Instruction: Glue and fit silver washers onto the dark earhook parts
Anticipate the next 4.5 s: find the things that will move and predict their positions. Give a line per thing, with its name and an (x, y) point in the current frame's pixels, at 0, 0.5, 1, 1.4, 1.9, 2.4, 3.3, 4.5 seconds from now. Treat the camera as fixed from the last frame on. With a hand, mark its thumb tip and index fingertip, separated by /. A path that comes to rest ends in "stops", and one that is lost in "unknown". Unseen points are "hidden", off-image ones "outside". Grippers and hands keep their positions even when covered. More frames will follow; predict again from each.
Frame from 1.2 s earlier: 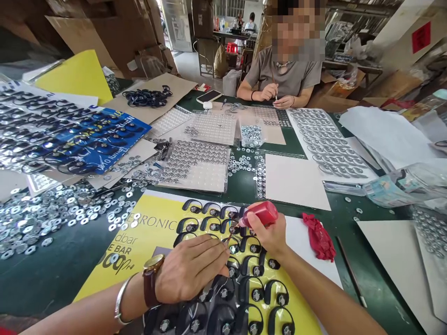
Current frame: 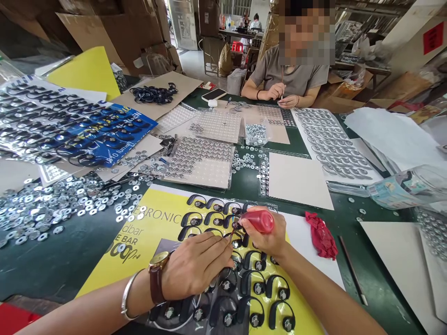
red glue squeeze bottle: (258, 221) (258, 223) (259, 224) (258, 224) (252, 235) (267, 235) (263, 240) (265, 243)
metal tweezers: hidden hidden (215, 254) (213, 248) (214, 226) hidden hidden hidden
left hand: (232, 261)/(238, 250) (231, 259)/(238, 249) (228, 252)/(237, 245) (226, 244)/(234, 241) (226, 226)/(230, 229) (224, 284)/(233, 272) (226, 293)/(235, 280) (224, 276)/(235, 271)
right hand: (244, 221)/(248, 216) (245, 223)/(249, 217) (245, 224)/(249, 222) (243, 224)/(248, 224) (236, 237)/(241, 223) (251, 235)/(254, 229) (247, 241)/(249, 235) (249, 241)/(252, 242)

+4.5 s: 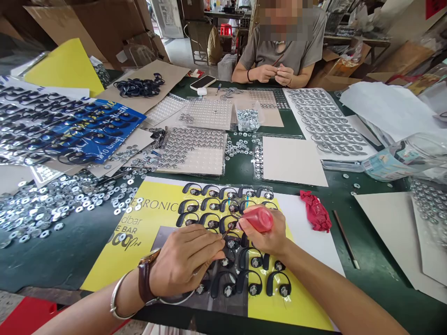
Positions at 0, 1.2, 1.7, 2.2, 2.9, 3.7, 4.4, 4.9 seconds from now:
red glue squeeze bottle: (257, 220) (270, 229) (258, 240) (257, 249) (261, 248) (256, 254) (282, 253) (255, 260)
metal tweezers: hidden hidden hidden hidden (199, 317) (193, 270) hidden hidden
left hand: (218, 253)/(228, 247) (217, 285)/(224, 273) (222, 301)/(228, 285) (220, 301)/(228, 285) (218, 294)/(228, 282) (213, 263)/(222, 264) (205, 290)/(216, 282) (208, 324)/(214, 308)
right hand: (241, 220)/(244, 221) (255, 227)/(255, 226) (241, 245)/(244, 232) (241, 249)/(244, 237) (245, 246)/(247, 240) (239, 254)/(242, 244) (259, 274)/(258, 246) (236, 263)/(239, 251)

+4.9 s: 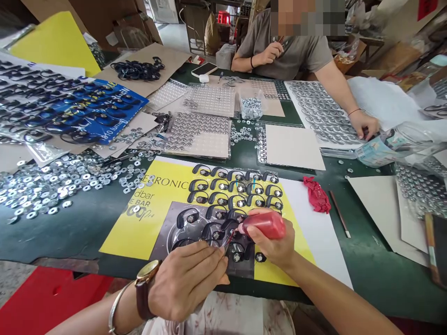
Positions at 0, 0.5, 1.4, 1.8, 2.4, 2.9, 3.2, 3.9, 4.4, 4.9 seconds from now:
red glue squeeze bottle: (264, 225) (259, 231) (263, 237) (262, 240) (261, 240) (252, 265) (268, 267) (270, 261) (268, 276) (276, 281)
metal tweezers: hidden hidden hidden (198, 284) (199, 266) (195, 240) (193, 245) hidden hidden outside
left hand: (224, 276)/(229, 263) (228, 277)/(232, 265) (226, 275)/(230, 264) (219, 267)/(228, 258) (214, 254)/(225, 252) (213, 237)/(221, 239) (214, 241)/(222, 242) (227, 326)/(231, 303) (228, 321)/(231, 302) (224, 317)/(232, 300)
right hand: (247, 228)/(249, 219) (243, 232)/(246, 223) (246, 233)/(253, 228) (245, 237)/(250, 229) (244, 238)/(249, 230) (232, 268)/(235, 243) (248, 274)/(251, 242) (254, 263)/(256, 250) (248, 275)/(255, 257) (256, 273)/(263, 260)

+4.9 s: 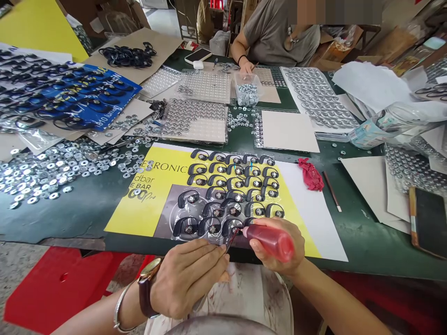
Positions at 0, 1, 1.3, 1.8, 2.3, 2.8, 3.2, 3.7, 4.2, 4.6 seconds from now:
red glue squeeze bottle: (270, 241) (267, 241) (260, 255) (313, 231) (303, 231) (302, 233) (306, 234) (307, 233) (306, 234) (300, 245)
metal tweezers: (203, 298) (198, 275) (195, 251) (210, 276) (236, 292) (234, 286) (233, 279) (233, 278) (232, 262) (238, 224)
left hand: (225, 275)/(231, 262) (218, 259)/(229, 253) (215, 244)/(227, 244) (232, 263)/(242, 252) (258, 272)/(261, 257) (256, 268)/(260, 255) (255, 262)/(262, 251) (253, 260)/(262, 251) (247, 250)/(261, 244) (254, 225)/(261, 231)
right hand: (253, 237)/(259, 225) (249, 240)/(255, 229) (240, 260)/(246, 235) (290, 237)/(292, 220) (279, 236)/(284, 219) (278, 233)/(286, 220) (281, 233)/(288, 222) (283, 232)/(290, 224) (283, 234)/(288, 224) (271, 253)/(279, 227)

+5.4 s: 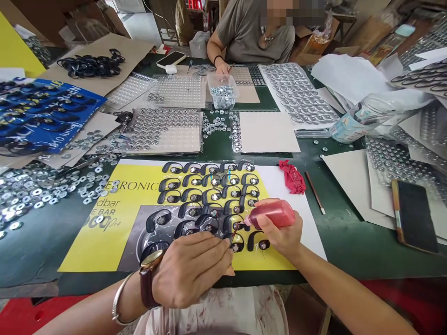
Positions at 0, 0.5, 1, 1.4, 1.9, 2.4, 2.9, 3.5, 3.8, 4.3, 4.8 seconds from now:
red glue squeeze bottle: (272, 215) (264, 221) (265, 220) (270, 218) (310, 212) (320, 211) stops
metal tweezers: hidden hidden hidden (208, 295) (197, 293) (272, 207) (265, 211) (255, 204) (259, 223) (307, 220) (269, 246)
left hand: (230, 269)/(235, 257) (233, 273)/(237, 260) (234, 270)/(238, 258) (232, 267)/(238, 257) (223, 272)/(234, 257) (246, 263)/(241, 239) (248, 260)/(237, 231) (247, 259)/(237, 231) (246, 257)/(237, 231) (248, 250)/(249, 216) (207, 245)/(220, 226)
right hand: (255, 216)/(257, 208) (247, 226)/(250, 216) (248, 225)/(251, 214) (257, 218)/(258, 211) (312, 222)/(296, 200) (252, 211)/(247, 210) (246, 218)/(242, 218) (240, 213)/(238, 215) (243, 224)/(238, 224) (281, 223)/(277, 217) (335, 211)/(312, 198)

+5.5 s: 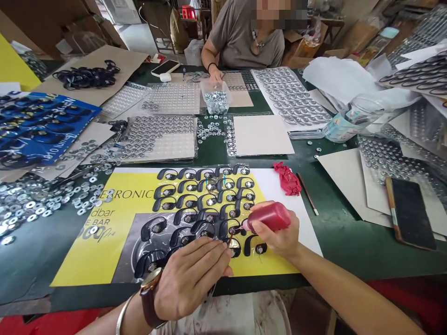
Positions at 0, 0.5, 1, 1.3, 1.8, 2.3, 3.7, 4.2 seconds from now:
red glue squeeze bottle: (269, 218) (263, 219) (264, 225) (264, 225) (263, 227) (259, 231) (270, 193) (253, 201)
metal tweezers: (213, 288) (210, 291) (209, 292) (209, 293) (203, 286) (199, 240) (214, 274) (216, 271)
left hand: (226, 269)/(234, 257) (225, 266)/(233, 256) (224, 265)/(233, 257) (224, 264)/(233, 255) (221, 258)/(232, 252) (220, 236)/(230, 236) (228, 251)/(234, 240) (227, 248)/(232, 239)
right hand: (250, 224)/(253, 216) (246, 225)/(250, 217) (247, 227)/(252, 221) (247, 228)/(252, 224) (246, 231)/(251, 224) (240, 240)/(245, 222) (255, 200)/(258, 192) (238, 212)/(241, 198)

